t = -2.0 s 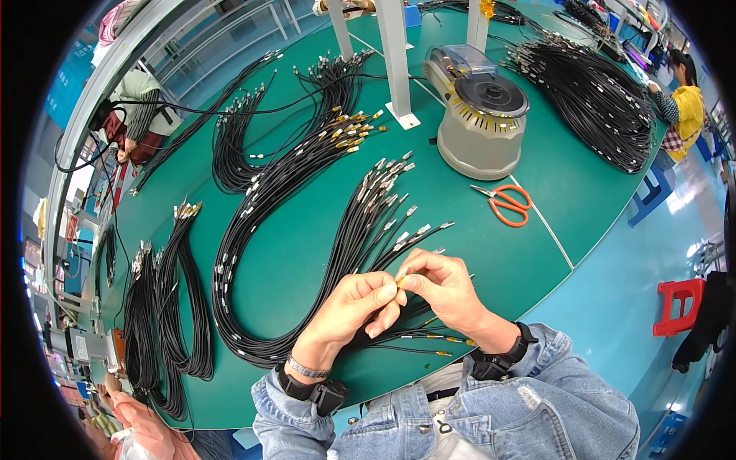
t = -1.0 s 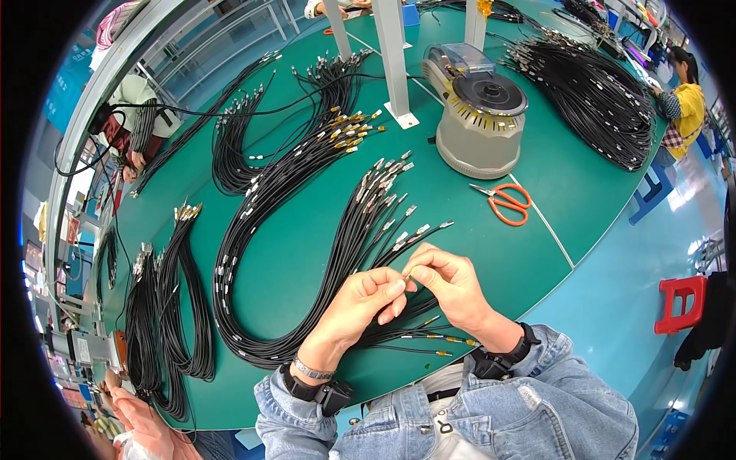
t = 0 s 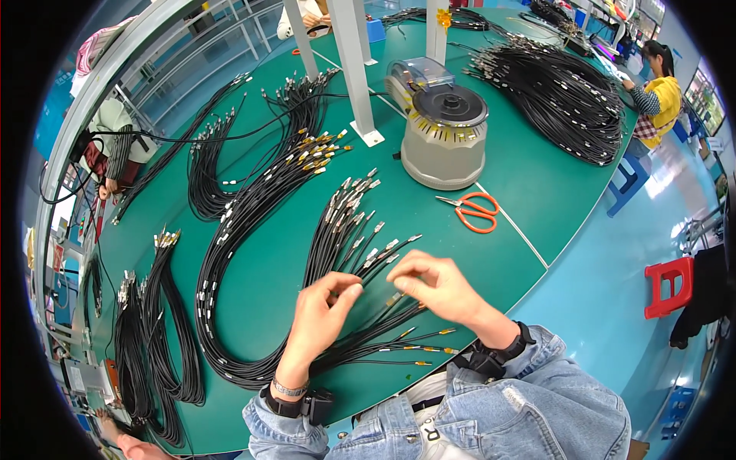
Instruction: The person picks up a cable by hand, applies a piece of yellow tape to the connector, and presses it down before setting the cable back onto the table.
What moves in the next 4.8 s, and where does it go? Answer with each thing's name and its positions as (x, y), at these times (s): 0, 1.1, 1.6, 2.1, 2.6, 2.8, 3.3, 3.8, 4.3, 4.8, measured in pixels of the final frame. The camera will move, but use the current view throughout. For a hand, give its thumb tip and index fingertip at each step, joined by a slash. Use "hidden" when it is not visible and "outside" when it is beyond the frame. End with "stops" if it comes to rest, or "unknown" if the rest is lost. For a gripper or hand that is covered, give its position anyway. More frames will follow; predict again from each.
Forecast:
piece of yellow tape: hidden (442, 189) (377, 277) (374, 276) (373, 277) (373, 276) (373, 277) (372, 276) stops
left hand: (362, 291)/(359, 291) (366, 282)/(360, 277) (369, 284)/(363, 281) (370, 286)/(361, 281) (370, 288)/(358, 275) (369, 287)/(358, 276) (370, 289)/(363, 282) (367, 288)/(365, 274) (368, 288)/(365, 276) (368, 289)/(370, 282)
right hand: (402, 276)/(396, 276) (446, 197)/(445, 203) (382, 284)/(384, 284) (380, 283)/(381, 282) unknown

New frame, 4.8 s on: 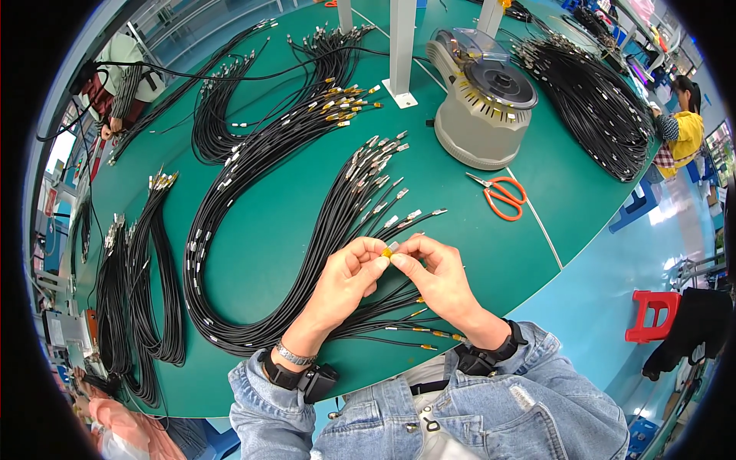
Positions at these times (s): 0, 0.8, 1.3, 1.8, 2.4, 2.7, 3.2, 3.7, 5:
black cable with metal connector: (384, 254) (386, 254) (388, 255) (382, 251) (388, 262) (386, 270) (392, 259) (392, 260) (411, 280)
piece of yellow tape: (386, 252) (391, 252) (391, 252) (386, 248) (391, 258) (388, 268) (395, 256) (396, 257) (422, 273)
left hand: (386, 261)/(388, 254) (381, 258)/(378, 257) (383, 257)/(383, 265) (379, 253)/(383, 263) (382, 261)/(385, 275) (382, 266)/(384, 287) (393, 264)/(393, 268) (393, 265)/(391, 259) (394, 265)/(390, 257)
right hand: (395, 259)/(395, 257) (397, 257)/(395, 256) (397, 257)/(397, 256) (399, 260)/(397, 256) (394, 263)/(394, 259) (393, 275)/(393, 264) (408, 253)/(399, 247) (410, 252)/(403, 251) (465, 211)/(462, 219)

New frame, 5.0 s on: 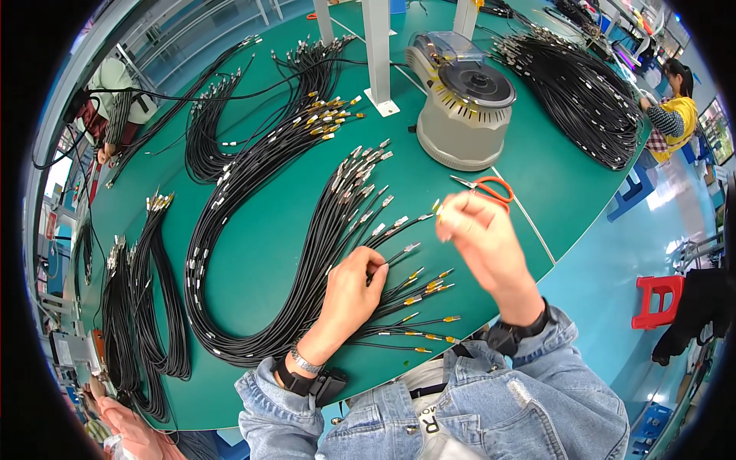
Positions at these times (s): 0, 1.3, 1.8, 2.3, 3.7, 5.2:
piece of yellow tape: (438, 209) (405, 257) (405, 257) (405, 257) (407, 259) (401, 262)
right hand: (445, 215)/(443, 222) (410, 268)/(412, 267) (411, 266)/(412, 266) (411, 266)/(412, 266) (411, 267)/(413, 267) (411, 273)/(410, 270)

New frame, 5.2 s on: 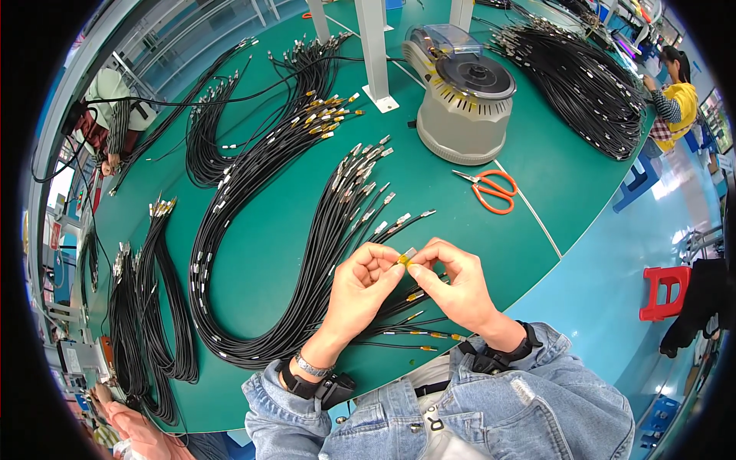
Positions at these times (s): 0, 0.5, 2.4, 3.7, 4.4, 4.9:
left hand: (402, 264)/(399, 260) (397, 269)/(395, 268) (396, 267)/(392, 262) (395, 265)/(402, 282) (396, 264)/(405, 287) (406, 270)/(414, 286)

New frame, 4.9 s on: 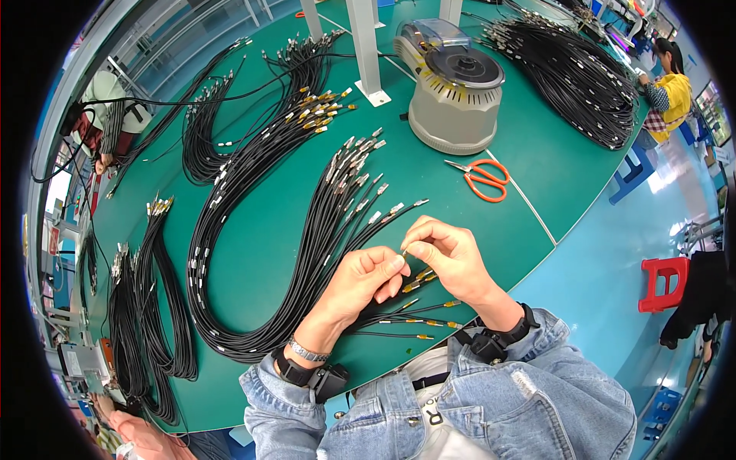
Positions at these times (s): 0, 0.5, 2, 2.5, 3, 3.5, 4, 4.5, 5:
black cable with metal connector: hidden hidden (366, 227) (374, 241) (385, 241) (386, 246) stops
piece of yellow tape: hidden hidden (474, 75) (426, 213) (394, 246) stops
left hand: (400, 259)/(408, 275) (402, 259)/(406, 263) (364, 249)/(359, 243) (372, 248)/(365, 241) (382, 248)/(380, 241) (383, 254)/(378, 244) (384, 255)/(379, 246) (382, 254)/(381, 238) (381, 254)/(388, 237)
right hand: (412, 248)/(406, 250) (411, 251)/(407, 248) (476, 88)/(470, 96) (435, 223)/(434, 227) (399, 258)/(399, 259) (396, 252)/(398, 257) stops

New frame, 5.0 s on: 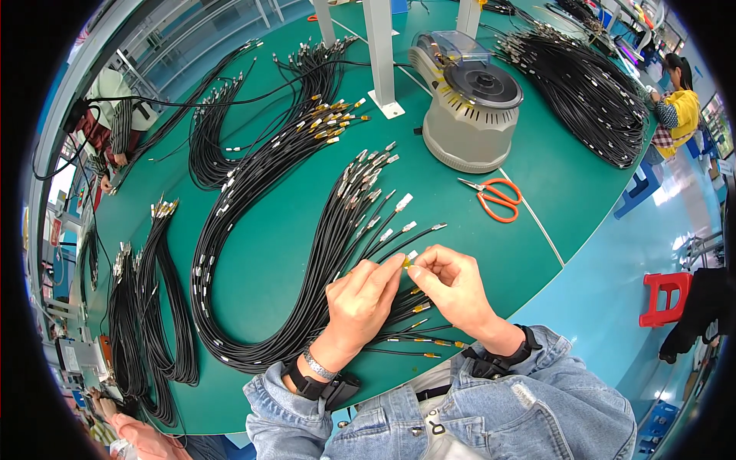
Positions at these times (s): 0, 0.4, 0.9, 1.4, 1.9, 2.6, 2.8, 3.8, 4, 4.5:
black cable with metal connector: (403, 263) (398, 269) (396, 273) (397, 267) (387, 264) (395, 267) (395, 271) (396, 271) (401, 270) (415, 281)
piece of yellow tape: (407, 261) (403, 267) (401, 272) (403, 267) (390, 260) (398, 263) (398, 267) (399, 268) (408, 267) (424, 275)
left hand: (392, 272)/(401, 256) (397, 275)/(398, 261) (401, 278)/(399, 272) (397, 272)/(393, 269) (384, 265)/(386, 269) (391, 269)/(394, 276) (389, 268)/(396, 282) (397, 274)/(401, 286) (402, 273)/(402, 273) (377, 264)/(375, 248)
right hand: (411, 270)/(414, 276) (411, 272)/(411, 274) (409, 278)/(407, 277) (410, 277)/(409, 277) (412, 278)/(411, 277) (404, 270)/(405, 269) (404, 271)/(403, 270) (414, 263)/(404, 260) (454, 202)/(447, 193) (475, 104)/(469, 113)

